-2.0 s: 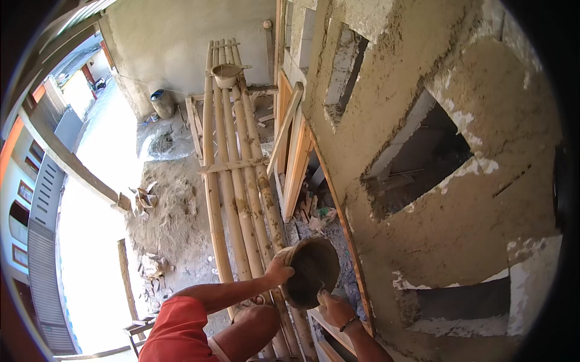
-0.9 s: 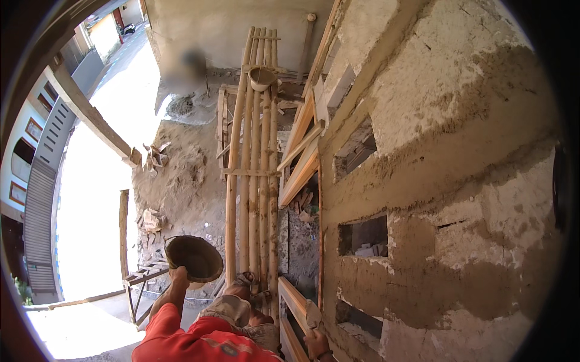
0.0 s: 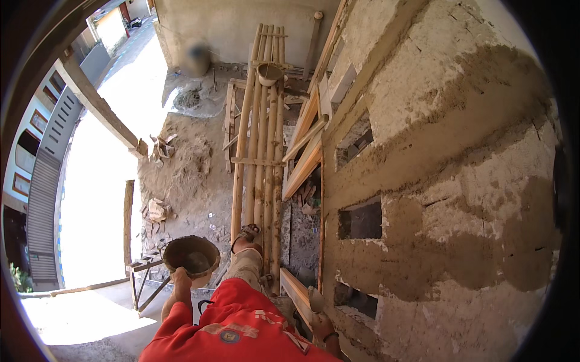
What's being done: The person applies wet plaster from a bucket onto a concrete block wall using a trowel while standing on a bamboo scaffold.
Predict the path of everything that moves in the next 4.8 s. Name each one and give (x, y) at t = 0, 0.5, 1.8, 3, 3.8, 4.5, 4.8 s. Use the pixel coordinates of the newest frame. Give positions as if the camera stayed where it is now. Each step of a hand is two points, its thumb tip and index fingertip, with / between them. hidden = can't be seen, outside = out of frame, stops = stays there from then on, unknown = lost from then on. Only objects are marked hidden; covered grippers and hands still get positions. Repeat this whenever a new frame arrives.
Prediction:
mortar-stained plastic bucket: (191, 259) (191, 229) (197, 179) (238, 90) (235, 83) (239, 79) (241, 79)
wooden-handled steel trowel: (316, 303) (327, 240) (437, 81) (406, 35) outside (398, 3) (398, 3)
left hand: (184, 271)/(180, 265) (188, 244)/(185, 242) (201, 194)/(193, 191) (233, 98)/(230, 96) (229, 91)/(228, 87) (234, 85)/(232, 84) (232, 84)/(230, 84)
right hand: (312, 321)/(314, 322) (322, 241)/(324, 240) (433, 76)/(440, 79) (390, 39)/(398, 48) (375, 1)/(383, 3) (386, 11)/(394, 14) (384, 12)/(390, 15)

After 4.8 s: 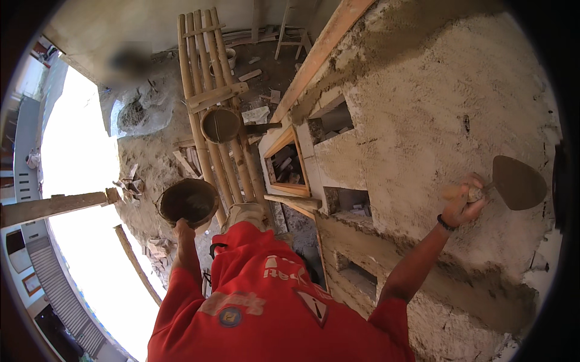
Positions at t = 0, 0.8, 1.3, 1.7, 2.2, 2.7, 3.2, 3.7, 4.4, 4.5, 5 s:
mortar-stained plastic bucket: (188, 204) (185, 222) (188, 230) (189, 230) (178, 222) (181, 189) (191, 164) (251, 165) (299, 183) (301, 182) (295, 188)
wooden-handled steel trowel: (501, 186) (497, 170) (495, 162) (495, 161) (497, 168) (498, 178) (466, 164) (274, 179) (313, 197) (316, 186) (305, 192)
left hand: (185, 225)/(181, 223) (193, 241)/(186, 239) (195, 248)/(188, 246) (191, 250)/(188, 247) (186, 240)/(181, 238) (182, 211)/(176, 205) (176, 182)/(167, 169) (224, 179)/(222, 156) (272, 185)/(279, 164) (272, 184)/(279, 164) (273, 191)/(273, 172)
right hand: (465, 182)/(469, 179) (462, 173)/(469, 167) (461, 170)/(470, 163) (462, 167)/(469, 160) (462, 173)/(470, 169) (462, 179)/(471, 175) (426, 179)/(433, 174) (278, 207)/(279, 198) (313, 214)/(316, 206) (318, 204)/(321, 196) (301, 212)/(304, 201)

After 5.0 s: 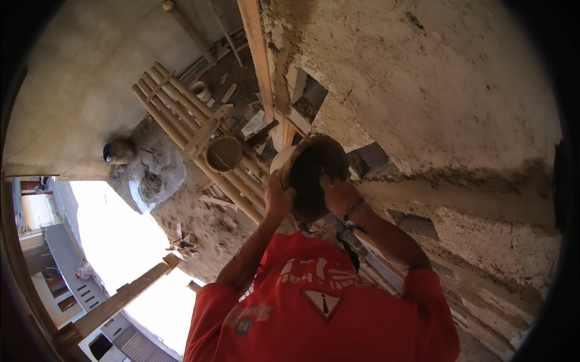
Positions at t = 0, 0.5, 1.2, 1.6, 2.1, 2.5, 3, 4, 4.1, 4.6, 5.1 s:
mortar-stained plastic bucket: (310, 176) (318, 194) (323, 188) (326, 188) (336, 195) (333, 196) (339, 204) (318, 193) (313, 189) (302, 180) (302, 170)
wooden-handled steel trowel: (323, 175) hidden hidden hidden hidden hidden (350, 214) (331, 200) (336, 193) (344, 197) (359, 206)
left hand: (291, 190)/(283, 173) (311, 205)/(300, 187) (309, 200)/(299, 179) (307, 200)/(297, 179) (321, 207)/(313, 186) (320, 204)/(312, 184) (330, 213)/(324, 197) (297, 206)/(294, 189) (292, 201)/(288, 182) (280, 189)/(277, 169) (279, 176)/(277, 160)
right hand: (328, 195)/(327, 183) (341, 216)/(343, 206) (341, 221)/(342, 218) (341, 214)/(341, 208) (340, 220)/(338, 210) (347, 215)/(347, 213) (353, 226)/(355, 218) (335, 230)/(339, 216) (336, 226)/(341, 211) (337, 227)/(342, 216) (348, 232)/(354, 225)

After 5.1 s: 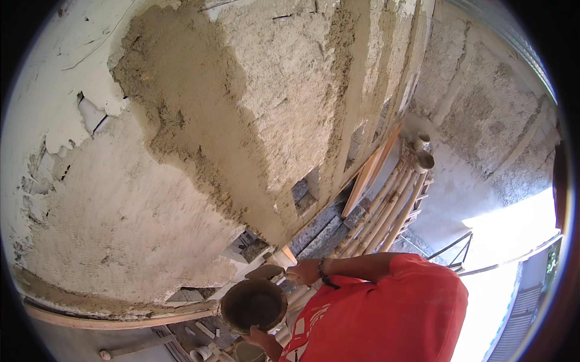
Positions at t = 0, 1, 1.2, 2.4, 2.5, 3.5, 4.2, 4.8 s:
mortar-stained plastic bucket: (254, 307) (250, 341) (257, 355) (254, 354) (254, 353) (245, 325) (253, 314) (255, 311)
wooden-handled steel trowel: (273, 273) (253, 288) (223, 291) (132, 268) (115, 263) (253, 311) (255, 303) (257, 304)
left hand: (257, 328)/(245, 326) (265, 356)/outside outside outside (271, 361)/outside (258, 337)/(247, 340) (259, 322)/(249, 324) (261, 321)/(253, 321)
right hand: (298, 283)/(292, 275) (275, 298)/(267, 289) (241, 296)/(235, 288) (171, 286)/(154, 268) (156, 284)/(139, 264) (263, 310)/(259, 309) (261, 300)/(260, 298) (265, 297)/(259, 295)

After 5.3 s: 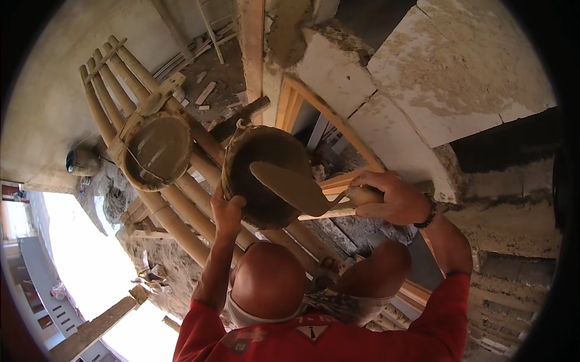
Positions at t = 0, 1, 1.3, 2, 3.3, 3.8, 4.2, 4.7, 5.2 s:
mortar-stained plastic bucket: (267, 176) (285, 174) (292, 171) (289, 174) (308, 158) (298, 150) (303, 158) (316, 157) (331, 147)
wooden-handled steel trowel: (306, 192) (314, 171) (292, 189) (429, 128) (308, 175) (359, 172) (481, 82) (344, 151) (315, 169)
left hand: (242, 199)/(237, 175) (265, 191)/(260, 156) (260, 188)/(256, 152) (256, 195)/(255, 161) (268, 184)/(266, 151) (259, 176)/(256, 136) (265, 183)/(264, 144) (285, 175)/(278, 131) (288, 167)/(284, 121)
right hand: (360, 209)/(353, 185) (323, 185)/(320, 174) (315, 203)/(310, 188) (436, 141)/(436, 124) (343, 199)/(338, 179) (430, 210)/(428, 172) (501, 127)/(499, 102) (364, 161)/(363, 149) (346, 192)/(343, 171)

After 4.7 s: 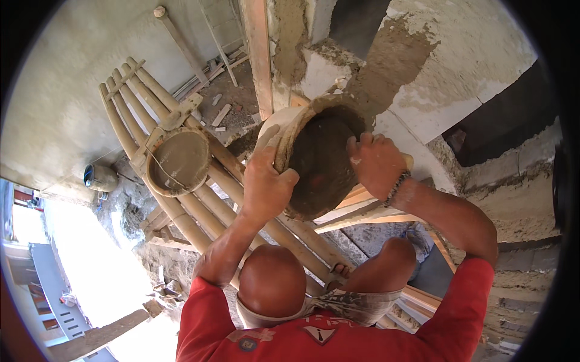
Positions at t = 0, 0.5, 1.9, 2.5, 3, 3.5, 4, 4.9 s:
mortar-stained plastic bucket: (315, 156) (326, 145) (311, 157) (315, 157) (308, 159) (314, 162) (306, 142) (310, 151)
wooden-handled steel trowel: (343, 152) (318, 170) (341, 142) (314, 163) (332, 154) (309, 187) (360, 148) (340, 177)
left hand: (290, 171)/(283, 135) (291, 163)/(287, 127) (271, 176)/(271, 138) (275, 176)/(276, 141) (277, 179)/(274, 147) (280, 183)/(276, 146) (267, 165)/(266, 133) (274, 177)/(269, 141)
right hand: (360, 159)/(359, 149) (346, 189)/(343, 171) (370, 170)/(363, 151) (337, 187)/(331, 171) (348, 163)/(344, 146) (325, 200)/(324, 188) (424, 192)/(425, 154) (379, 197)/(375, 186)

